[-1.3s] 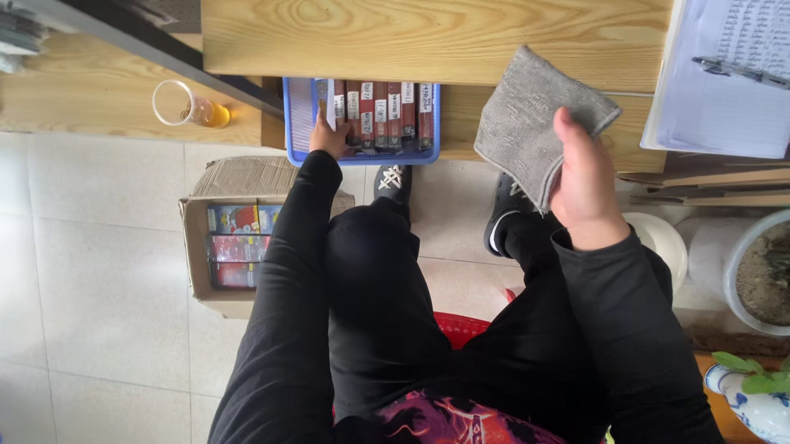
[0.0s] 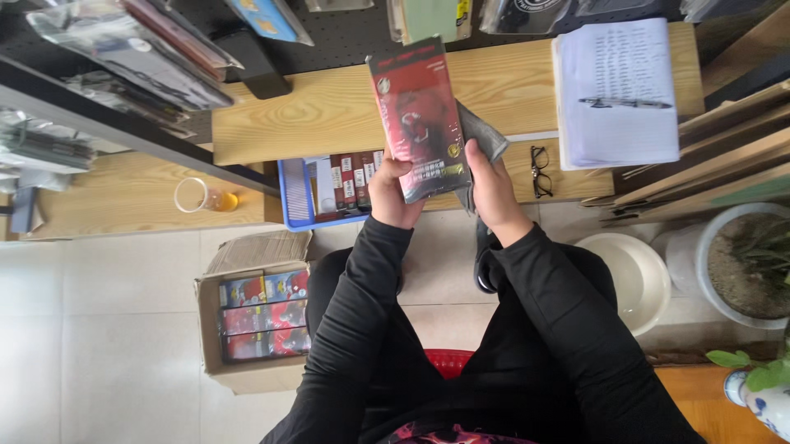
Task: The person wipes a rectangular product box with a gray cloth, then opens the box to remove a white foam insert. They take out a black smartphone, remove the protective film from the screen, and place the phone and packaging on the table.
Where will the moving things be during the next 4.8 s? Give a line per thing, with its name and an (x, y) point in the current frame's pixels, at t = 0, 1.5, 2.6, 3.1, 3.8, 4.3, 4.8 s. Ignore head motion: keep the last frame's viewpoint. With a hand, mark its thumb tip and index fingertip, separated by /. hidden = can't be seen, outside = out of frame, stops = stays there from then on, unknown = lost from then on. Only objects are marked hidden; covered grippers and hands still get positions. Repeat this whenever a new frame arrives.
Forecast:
gray cloth: (481, 142) (466, 136) (446, 158) (406, 189) (494, 135) (408, 228) (480, 145)
red and black product box: (417, 120) (421, 167) (406, 159) (418, 156) (440, 185) (377, 157) (437, 192)
left hand: (410, 175)/(410, 123) (403, 153)/(431, 161) (379, 152)/(410, 148) (388, 156)/(423, 152) (416, 184)/(446, 179) (360, 151)/(372, 135) (425, 177)/(432, 162)
right hand: (471, 147)/(466, 132) (472, 169)/(453, 101) (441, 197)/(440, 139) (402, 230)/(398, 176) (523, 125)/(512, 111) (424, 284)/(394, 225) (491, 175)/(468, 120)

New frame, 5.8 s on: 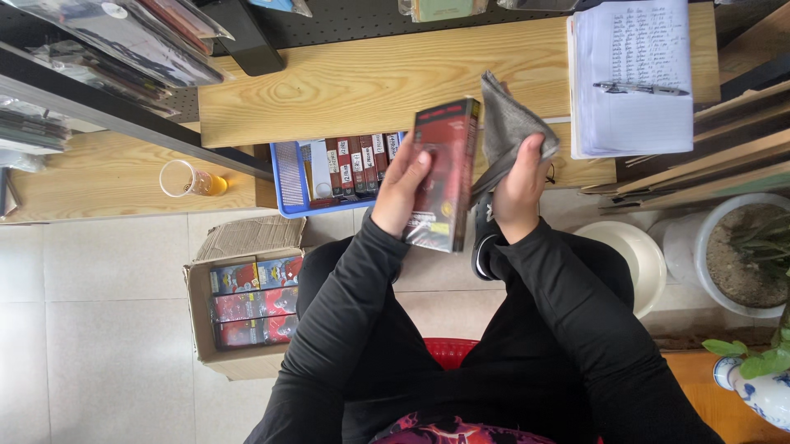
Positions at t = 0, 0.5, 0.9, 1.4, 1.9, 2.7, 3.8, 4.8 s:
gray cloth: (506, 130) (426, 218) (475, 144) (481, 151) (413, 201) (495, 135) (481, 147) (478, 138)
red and black product box: (442, 175) (393, 147) (435, 175) (416, 158) (407, 140) (443, 176) (433, 171) (433, 175)
left hand: (428, 159)/(422, 125) (378, 136)/(368, 121) (430, 159)/(402, 114) (391, 161)/(382, 127) (375, 143)/(409, 122) (441, 173)/(441, 138) (426, 153)/(407, 126) (434, 168)/(406, 135)
right hand: (515, 152)/(487, 107) (441, 253)/(411, 196) (486, 175)/(467, 129) (509, 161)/(490, 136) (400, 253)/(384, 197) (524, 123)/(507, 104) (502, 148)/(478, 120) (494, 141)/(481, 103)

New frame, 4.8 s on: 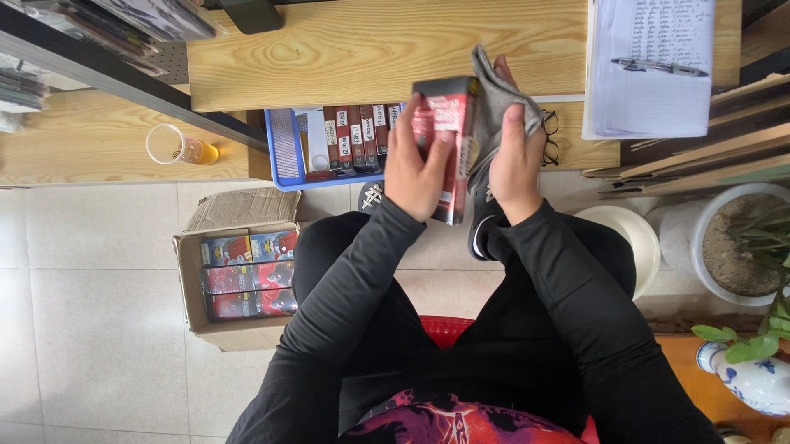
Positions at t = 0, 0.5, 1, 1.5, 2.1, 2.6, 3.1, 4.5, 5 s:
gray cloth: (497, 109) (398, 206) (426, 179) (491, 119) (448, 115) (508, 87) (508, 103) (404, 163) (478, 98)
red and black product box: (444, 148) (376, 109) (420, 117) (389, 116) (433, 143) (458, 149) (437, 133) (404, 112) (457, 169)
left hand: (446, 139)/(417, 103) (360, 101)/(342, 81) (414, 117)/(399, 92) (378, 102)/(358, 86) (434, 133)/(406, 98) (454, 155)/(435, 113) (418, 124)/(443, 101) (378, 104)/(409, 94) (462, 143)/(476, 109)
right hand: (517, 112)/(503, 70) (404, 246)/(388, 198) (437, 193)/(422, 148) (510, 130)/(485, 140) (451, 155)/(452, 114) (534, 104)/(514, 92) (516, 141)/(487, 65) (390, 217)/(382, 159) (470, 136)/(478, 71)

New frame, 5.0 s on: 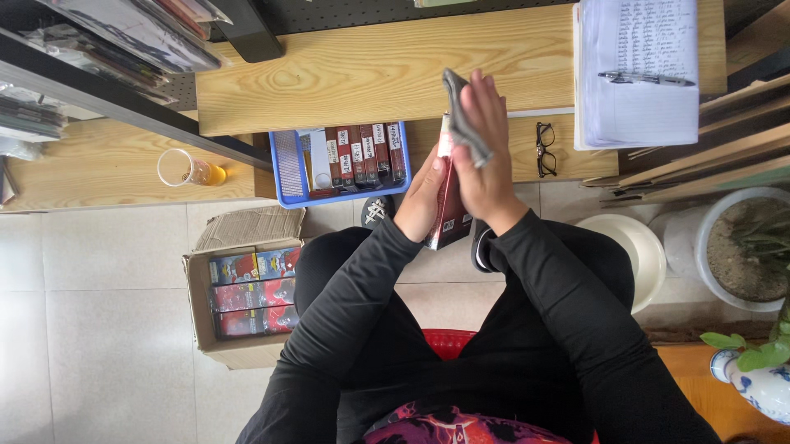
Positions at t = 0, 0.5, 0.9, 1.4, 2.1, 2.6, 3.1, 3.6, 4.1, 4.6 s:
gray cloth: (464, 118) (405, 186) (412, 171) (443, 128) (405, 196) (452, 136) (520, 153) (493, 200) (528, 126) (514, 149)
red and black product box: (449, 185) (398, 131) (416, 132) (436, 177) (403, 138) (444, 188) (466, 163) (469, 192) (483, 168) (474, 176)
left hand: (452, 161)/(464, 128) (365, 132)/(404, 116) (388, 143)/(412, 130) (425, 146)/(445, 124) (371, 123)/(420, 123) (440, 155)/(459, 123) (460, 196)/(461, 136) (473, 213)/(485, 164) (465, 220)/(479, 159) (469, 214)/(473, 153)
right hand: (458, 154)/(463, 93) (406, 246)/(389, 187) (399, 215)/(395, 163) (434, 164)/(439, 111) (384, 251)/(375, 198) (442, 180)/(453, 114) (540, 197)/(494, 126) (504, 248)/(466, 182) (553, 111)/(546, 118) (528, 182)/(489, 130)

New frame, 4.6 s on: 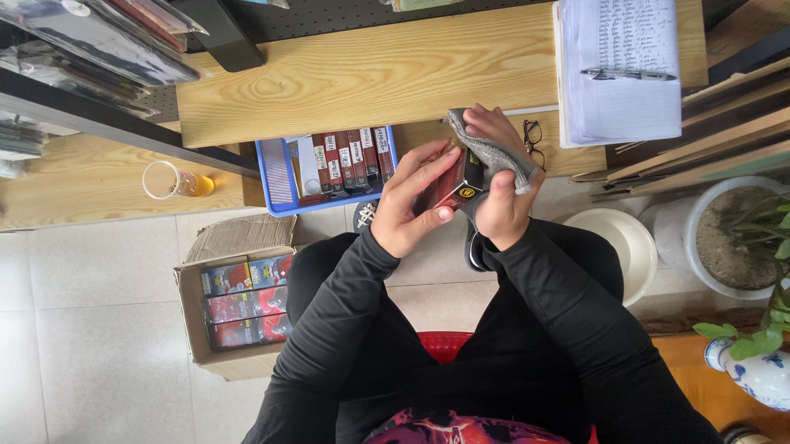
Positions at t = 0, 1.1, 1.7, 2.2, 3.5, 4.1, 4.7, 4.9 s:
gray cloth: (494, 154) (488, 168) (476, 176) (435, 145) (449, 144) (490, 111) (497, 125) (476, 150)
red and black product box: (457, 181) (442, 181) (434, 164) (423, 187) (350, 129) (365, 109) (396, 143) (385, 136)
left hand: (453, 220)/(455, 158) (452, 212)/(449, 154) (449, 197)/(437, 143) (414, 156)/(423, 125) (335, 131)/(331, 109) (378, 135)/(385, 115) (433, 169)/(412, 146) (424, 156)/(408, 138)
right hand: (508, 187)/(469, 135) (528, 188)/(461, 147) (506, 199)/(455, 150) (440, 195)/(428, 125) (488, 120)/(451, 130) (524, 98)/(490, 82) (511, 147)/(494, 93) (490, 163)/(465, 113)

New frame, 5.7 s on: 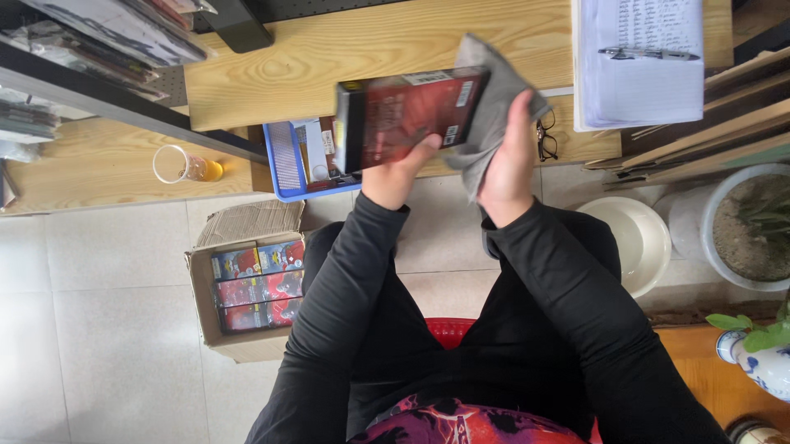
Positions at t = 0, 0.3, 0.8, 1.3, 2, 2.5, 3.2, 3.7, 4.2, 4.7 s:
gray cloth: (496, 111) (450, 154) (451, 147) (497, 103) (402, 178) (430, 136) (536, 57) (526, 49) (527, 60) (524, 58)
red and black product box: (410, 118) (375, 106) (350, 93) (402, 115) (378, 125) (427, 175) (396, 134) (397, 134) (396, 134) (391, 121)
left hand: (437, 146)/(420, 122) (418, 130)/(390, 99) (377, 119)/(364, 97) (430, 143)/(425, 119) (336, 110)/(402, 98) (413, 137)/(452, 117) (380, 113)/(399, 112) (384, 114)/(413, 114) (380, 113)/(403, 109) (370, 118)/(402, 92)
right hand: (531, 91)/(486, 66) (467, 121)/(447, 110) (475, 128)/(458, 122) (503, 114)/(484, 73) (383, 215)/(373, 184) (430, 178)/(426, 111) (585, 42)/(553, 37) (535, 67)/(538, 59) (500, 84)/(507, 64) (485, 105)/(495, 78)

